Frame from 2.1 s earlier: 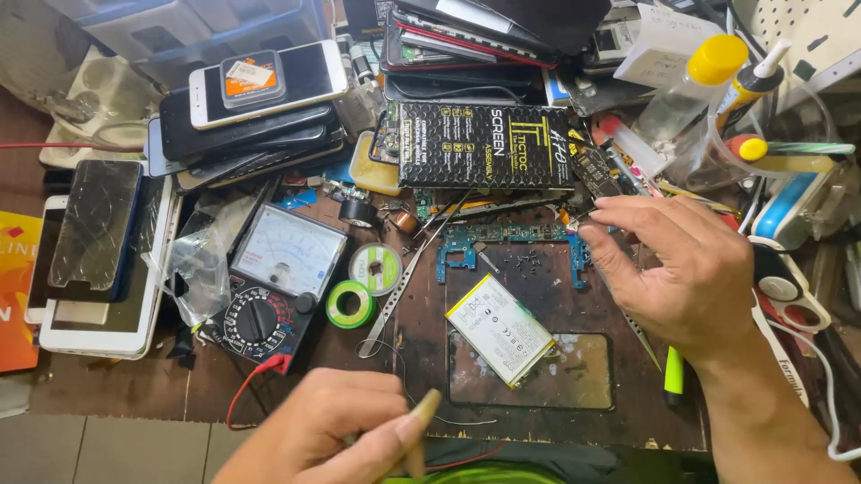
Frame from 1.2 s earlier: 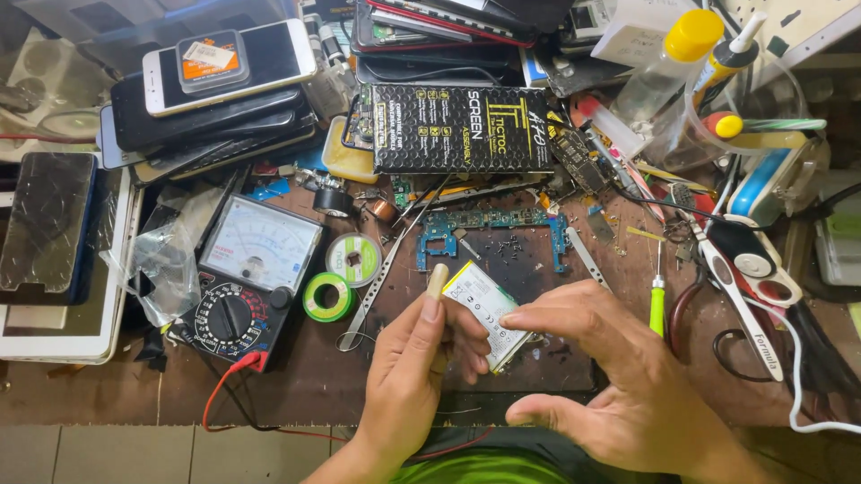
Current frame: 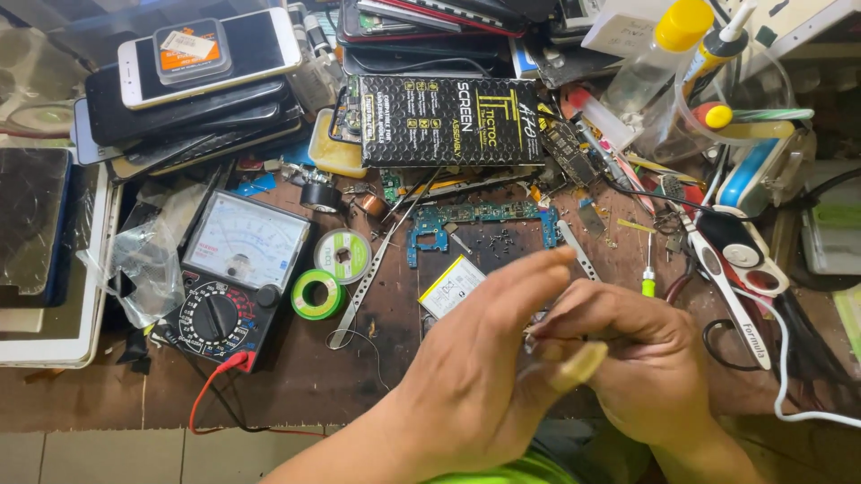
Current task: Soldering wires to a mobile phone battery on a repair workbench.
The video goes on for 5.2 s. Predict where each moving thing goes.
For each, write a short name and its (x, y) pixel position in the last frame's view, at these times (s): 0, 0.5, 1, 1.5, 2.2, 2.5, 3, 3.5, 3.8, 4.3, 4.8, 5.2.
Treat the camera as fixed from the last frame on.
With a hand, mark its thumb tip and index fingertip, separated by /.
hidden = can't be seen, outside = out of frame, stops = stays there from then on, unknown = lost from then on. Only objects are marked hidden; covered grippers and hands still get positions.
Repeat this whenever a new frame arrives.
tiny metal connector: (530, 332) (537, 297) (525, 296) (527, 298) (529, 298) (516, 289) hidden hidden hidden hidden hidden hidden
left hand: (579, 362)/(559, 278) (524, 296)/(518, 298) (513, 295)/(504, 305) (512, 299)/(508, 307) (515, 295)/(507, 303) (508, 291)/(499, 307) (489, 281)/(485, 297) (480, 272)/(476, 286) (483, 273)/(479, 292) (490, 285)/(484, 298) (387, 262)/(381, 278) (347, 280)/(347, 293)
right hand: (558, 346)/(553, 346) (538, 301)/(553, 304) (553, 289)/(560, 293) (537, 320)/(567, 260) (543, 292)/(587, 251) (542, 290)/(591, 245) (559, 274)/(607, 228) (513, 292)/(559, 233) (500, 282)/(537, 232) (524, 282)/(569, 235) (572, 308)/(607, 261) (419, 436)/(415, 390)

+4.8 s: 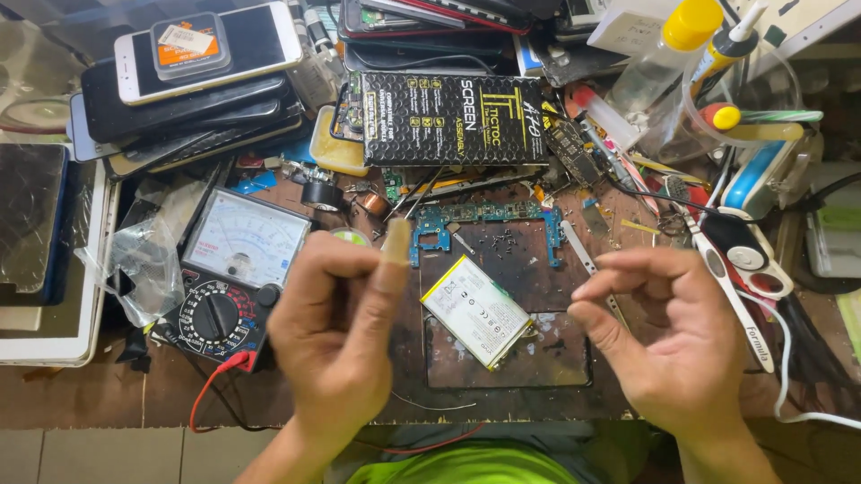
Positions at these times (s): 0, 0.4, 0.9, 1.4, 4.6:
thin solder wire strand: (410, 402) (410, 402) (430, 410) (407, 276) hidden
left hand: (393, 264)/(387, 281) (353, 282)/(352, 295) (424, 301)/(415, 316) (520, 238)/(518, 246) (498, 240)/(499, 252)
right hand: (578, 310)/(614, 263) (423, 438)/(419, 391) (487, 418)/(467, 407) (548, 273)/(553, 269) unknown

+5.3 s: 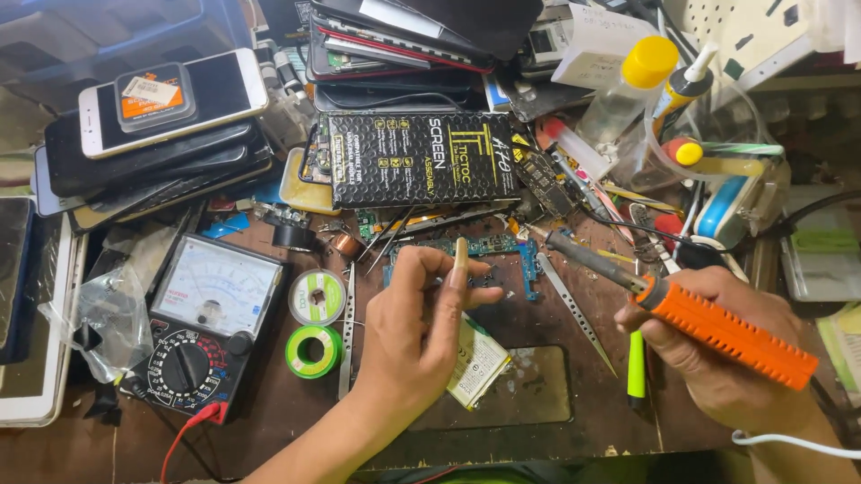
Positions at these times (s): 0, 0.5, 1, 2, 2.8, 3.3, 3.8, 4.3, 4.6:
orange soldering iron: (693, 313) (669, 311) (661, 312) (649, 312) (646, 316) (647, 314) (645, 325) (620, 334) (612, 333)
left hand: (457, 276)/(452, 290) (457, 271)/(453, 283) (451, 268)/(451, 280) (453, 269)/(451, 281) (453, 269)/(451, 281) (447, 266)/(450, 272) (440, 268)/(445, 275) stops
right hand: (644, 319)/(637, 311) (626, 321)/(634, 329) (618, 316)/(628, 325) (609, 321)/(620, 320) (605, 328)/(618, 322) (608, 323)/(616, 318) (597, 329)/(619, 313) (577, 330)/(599, 315) (571, 331)/(594, 318)

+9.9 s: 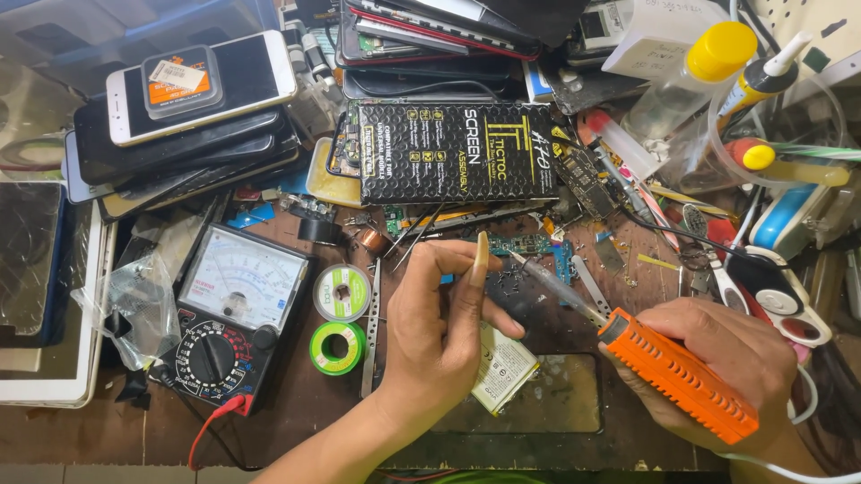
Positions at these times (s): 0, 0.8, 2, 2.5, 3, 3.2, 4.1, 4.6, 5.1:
orange soldering iron: (648, 354) (645, 355) (653, 355) (708, 318) (696, 312) (690, 311) (680, 316) (676, 318) (702, 307)
right hand: (607, 346)/(633, 335) (610, 353)/(635, 335) (613, 344)/(639, 332) (660, 323)/(663, 335) (645, 320)/(651, 344) (644, 318)/(650, 340) (638, 324)/(643, 326) (634, 328)/(640, 322) (653, 317)/(650, 333)

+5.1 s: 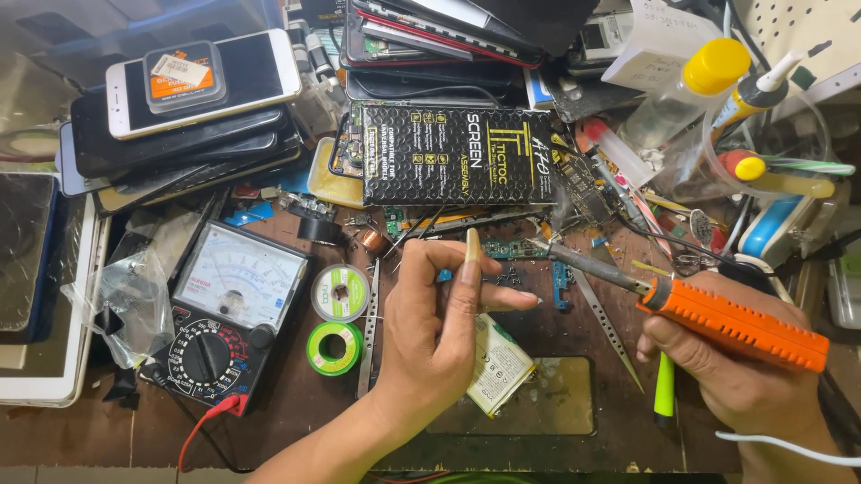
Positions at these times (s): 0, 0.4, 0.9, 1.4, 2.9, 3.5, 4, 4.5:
orange soldering iron: (697, 309) (677, 315) (659, 327) (654, 332) stops
right hand: (649, 318)/(646, 334) (636, 318)/(640, 335) (618, 328)/(635, 315) (614, 333)/(627, 319) (610, 336)/(623, 322) (615, 333)/(630, 319) (612, 336)/(627, 323) (609, 336)/(622, 324)

